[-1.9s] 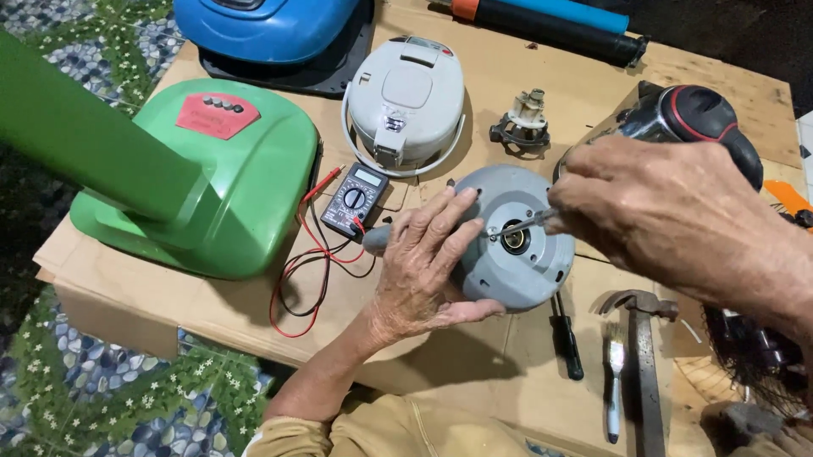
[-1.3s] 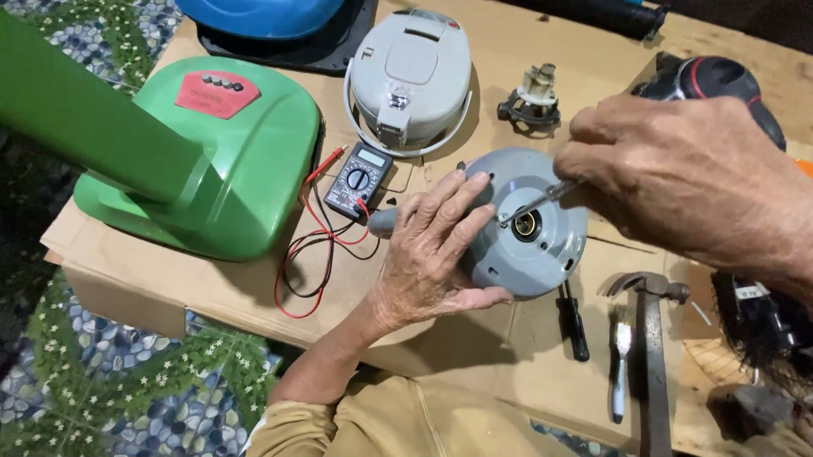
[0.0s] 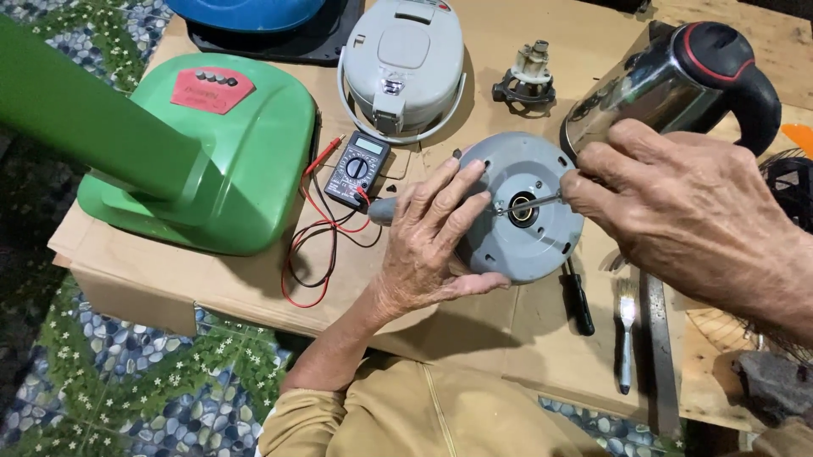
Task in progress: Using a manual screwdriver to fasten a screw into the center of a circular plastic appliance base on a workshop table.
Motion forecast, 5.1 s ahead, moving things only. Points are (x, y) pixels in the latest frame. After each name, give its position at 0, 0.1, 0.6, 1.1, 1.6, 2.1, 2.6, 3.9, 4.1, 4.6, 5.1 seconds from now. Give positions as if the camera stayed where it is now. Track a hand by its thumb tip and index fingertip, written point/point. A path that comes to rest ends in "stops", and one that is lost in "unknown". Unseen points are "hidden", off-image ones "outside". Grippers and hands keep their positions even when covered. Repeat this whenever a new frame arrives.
kettle with round gray plastic base: (517, 209) (516, 208) (514, 204) (513, 200) (511, 192) (510, 184) (518, 181) (498, 160) (493, 163) (482, 178) (472, 176)
screwdriver with silver shaft: (559, 198) (556, 195) (538, 201) (536, 201) (550, 191) (564, 188) (577, 195) (555, 181) (549, 182) (537, 188) (524, 186)
small metal screw: (498, 212) (495, 210) (494, 205) (492, 200) (490, 192) (495, 181) (506, 178) (488, 160) (480, 164) (468, 181) (455, 177)
left hand: (512, 279)/(488, 196) (508, 278)/(484, 193) (508, 273)/(476, 184) (507, 268)/(466, 166) (498, 260)/(463, 154) (498, 252)/(466, 146) (491, 248)/(484, 147) (467, 212)/(445, 126) (458, 214)/(438, 128) (444, 221)/(429, 142) (426, 222)/(417, 140)
right hand: (593, 181)/(584, 181) (587, 180)/(586, 179) (604, 174)/(576, 188) (586, 183)/(573, 197) (593, 174)/(572, 179) (602, 170)/(580, 178) (584, 196)/(588, 184) (559, 181)/(565, 171) (558, 176)/(559, 171) (553, 181)/(547, 179) (541, 183)/(532, 169)

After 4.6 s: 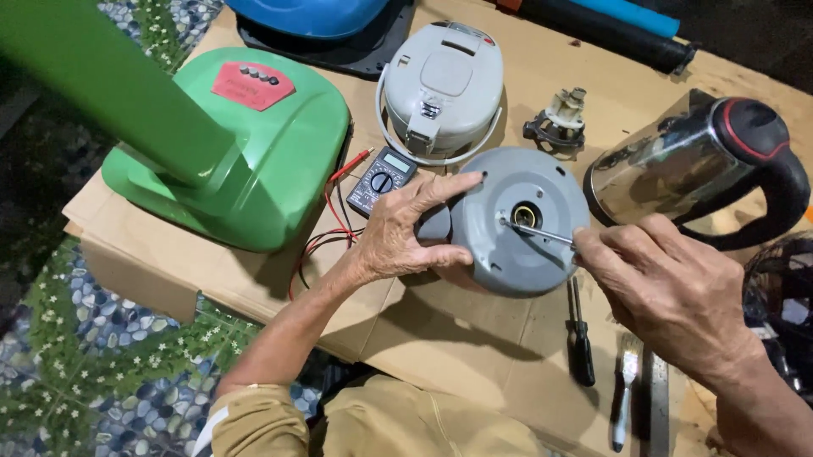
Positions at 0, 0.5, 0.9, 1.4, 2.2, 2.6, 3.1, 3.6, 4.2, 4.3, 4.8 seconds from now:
kettle with round gray plastic base: (518, 222) (508, 218) (511, 213) (519, 238) (491, 221) (487, 213) (505, 231) (516, 241) (528, 246) (530, 249) (537, 247)
screwdriver with silver shaft: (572, 241) (559, 237) (560, 235) (583, 247) (517, 288) (510, 291) (573, 270) (561, 257) (580, 253) (579, 251) (569, 246)
small metal screw: (503, 222) (490, 217) (492, 209) (501, 234) (464, 215) (461, 207) (485, 224) (494, 237) (510, 241) (513, 245) (518, 242)
left hand: (473, 258)/(472, 179) (455, 256)/(458, 174) (452, 243)/(460, 166) (460, 272)/(471, 196) (450, 213)/(451, 167) (434, 204)/(457, 154) (462, 220)/(489, 170) (468, 234)/(503, 185) (490, 235)/(524, 189) (493, 236)/(526, 191) (499, 235)/(535, 190)
right hand: (590, 238)/(583, 234) (577, 237)/(570, 222) (577, 234)/(571, 220) (589, 248)/(593, 232) (498, 296)/(510, 251) (509, 286)/(505, 252) (575, 288)/(576, 252) (563, 270)/(564, 240) (625, 235)/(581, 241) (631, 236)/(586, 239) (624, 230)/(598, 233)

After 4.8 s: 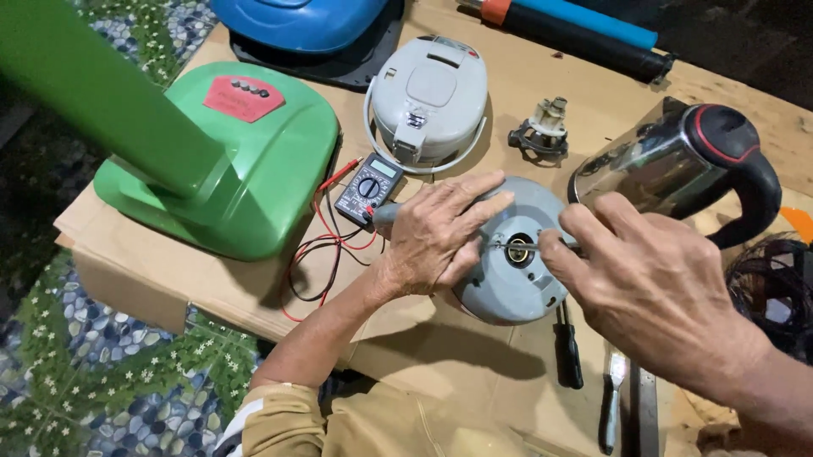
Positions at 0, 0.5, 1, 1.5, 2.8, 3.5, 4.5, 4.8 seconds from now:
kettle with round gray plastic base: (513, 250) (513, 245) (515, 245) (514, 243) (514, 242) (514, 248) (523, 231) (522, 234)
screwdriver with silver shaft: (541, 248) (527, 239) (538, 238) (543, 246) (523, 237) (541, 259) (548, 231) (560, 219)
small metal screw: (493, 245) (497, 237) (498, 238) (496, 237) (500, 235) (499, 242) (508, 222) (505, 225)
left hand: (477, 239)/(509, 195) (479, 232)/(508, 189) (478, 233)/(508, 192) (475, 231)/(507, 188) (481, 231)/(505, 186) (491, 257)/(500, 195) (518, 291)/(500, 181) (514, 293)/(496, 185)
right hand: (591, 231)/(567, 235) (592, 229)/(560, 218) (563, 235)/(583, 231) (588, 242)/(572, 250) (566, 247)/(570, 239) (570, 269)/(568, 272) (584, 237)/(575, 240) (574, 230)/(574, 214)

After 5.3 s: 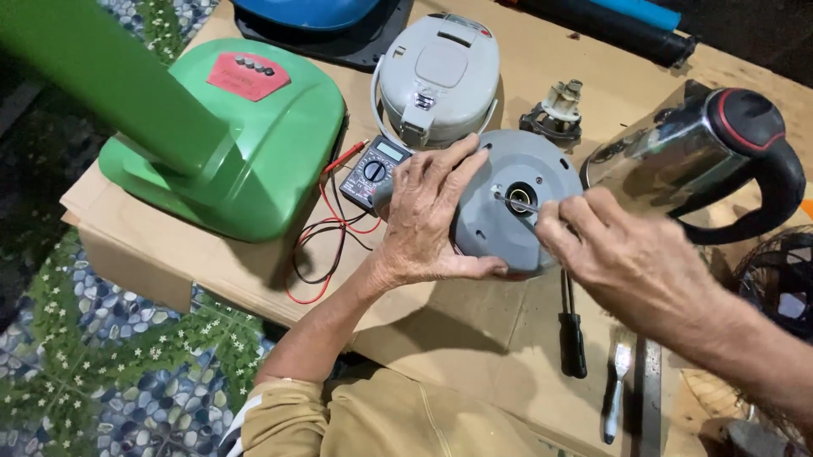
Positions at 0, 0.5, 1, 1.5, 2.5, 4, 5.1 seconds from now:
kettle with round gray plastic base: (516, 203) (528, 217) (524, 215) (518, 215) (516, 214) (531, 227) (514, 215)
screwdriver with silver shaft: (536, 211) (554, 196) (538, 214) (556, 199) (554, 201) (534, 219) (515, 215)
small metal screw: (498, 196) (512, 206) (508, 206) (500, 207) (500, 206) (510, 215) (493, 208)
left hand: (511, 263)/(484, 152) (519, 280)/(501, 167) (516, 277)/(500, 165) (509, 278)/(489, 166) (503, 275)/(483, 165) (519, 295)/(502, 176) (507, 284)/(475, 168)
right hand: (589, 231)/(554, 205) (610, 172)/(610, 198) (586, 238)/(565, 208) (565, 202)/(558, 205) (589, 210)/(560, 201) (573, 225)/(580, 226) (567, 217)/(558, 203)

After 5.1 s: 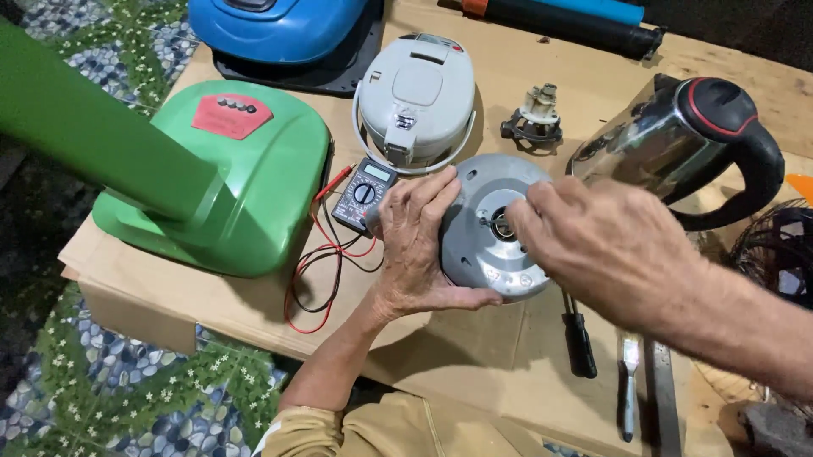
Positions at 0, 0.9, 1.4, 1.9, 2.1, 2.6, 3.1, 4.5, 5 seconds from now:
kettle with round gray plastic base: (502, 227) (502, 223) (519, 231) (504, 224) (509, 227) (507, 232) (515, 227) (509, 229) (448, 207)
screwdriver with silver shaft: (504, 225) (517, 214) (517, 210) (503, 221) (466, 219) (478, 204) (473, 214) (531, 228) (582, 240)
small metal screw: (483, 221) (483, 215) (505, 223) (490, 219) (498, 220) (496, 228) (503, 220) (494, 223) (422, 197)
left hand: (504, 295)/(458, 186) (504, 289)/(460, 180) (522, 300)/(487, 185) (506, 297)/(465, 181) (514, 297)/(474, 183) (509, 306)/(472, 191) (518, 295)/(484, 182) (512, 301)/(471, 184) (432, 282)/(393, 160)
right hand: (555, 222)/(544, 209) (612, 231)/(538, 217) (572, 200)/(546, 205) (602, 238)/(552, 220) (573, 230)/(555, 217) (557, 202)/(551, 209) (586, 228)/(574, 232) (570, 236)/(561, 221) (573, 251)/(573, 229)

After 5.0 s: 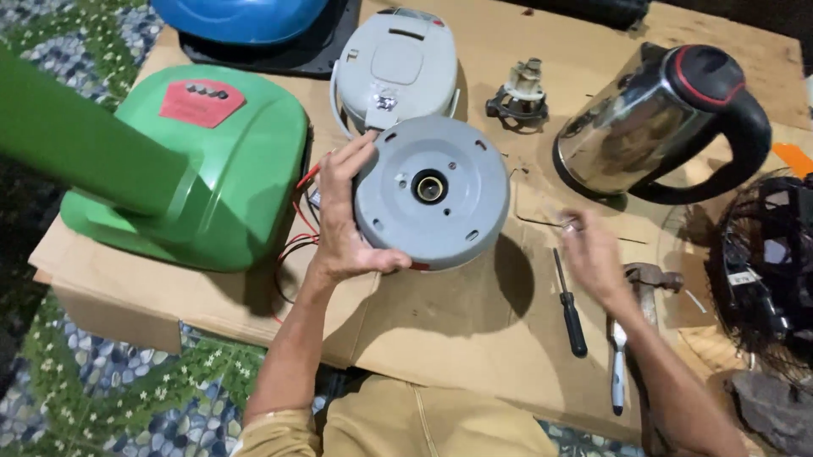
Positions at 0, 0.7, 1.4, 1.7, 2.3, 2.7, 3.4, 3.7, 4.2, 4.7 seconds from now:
kettle with round gray plastic base: (431, 193) (432, 190) (448, 198) (450, 204) (460, 213) (465, 214) (465, 211) (453, 204) (445, 199) (440, 195)
screwdriver with silver shaft: (569, 222) (532, 249) stops
small metal screw: (403, 184) (403, 182) (420, 194) (424, 201) (436, 213) (442, 214) (445, 208) (428, 200) (417, 195) (410, 192)
left hand: (416, 272)/(370, 145) (420, 268)/(372, 146) (450, 279)/(386, 157) (456, 285)/(391, 167) (460, 295)/(405, 183) (466, 296)/(410, 185) (476, 293)/(419, 174) (454, 279)/(396, 170) (446, 274)/(381, 164) (440, 270)/(387, 168)
right hand: (562, 231)/(561, 209) (531, 225)/(533, 209) (500, 155)/(505, 150) (506, 153)/(511, 151) (506, 244)/(504, 229) (502, 240)/(491, 232) (498, 248)/(495, 230) (497, 261)/(483, 225) (534, 285)/(546, 257) (552, 280)/(542, 244)

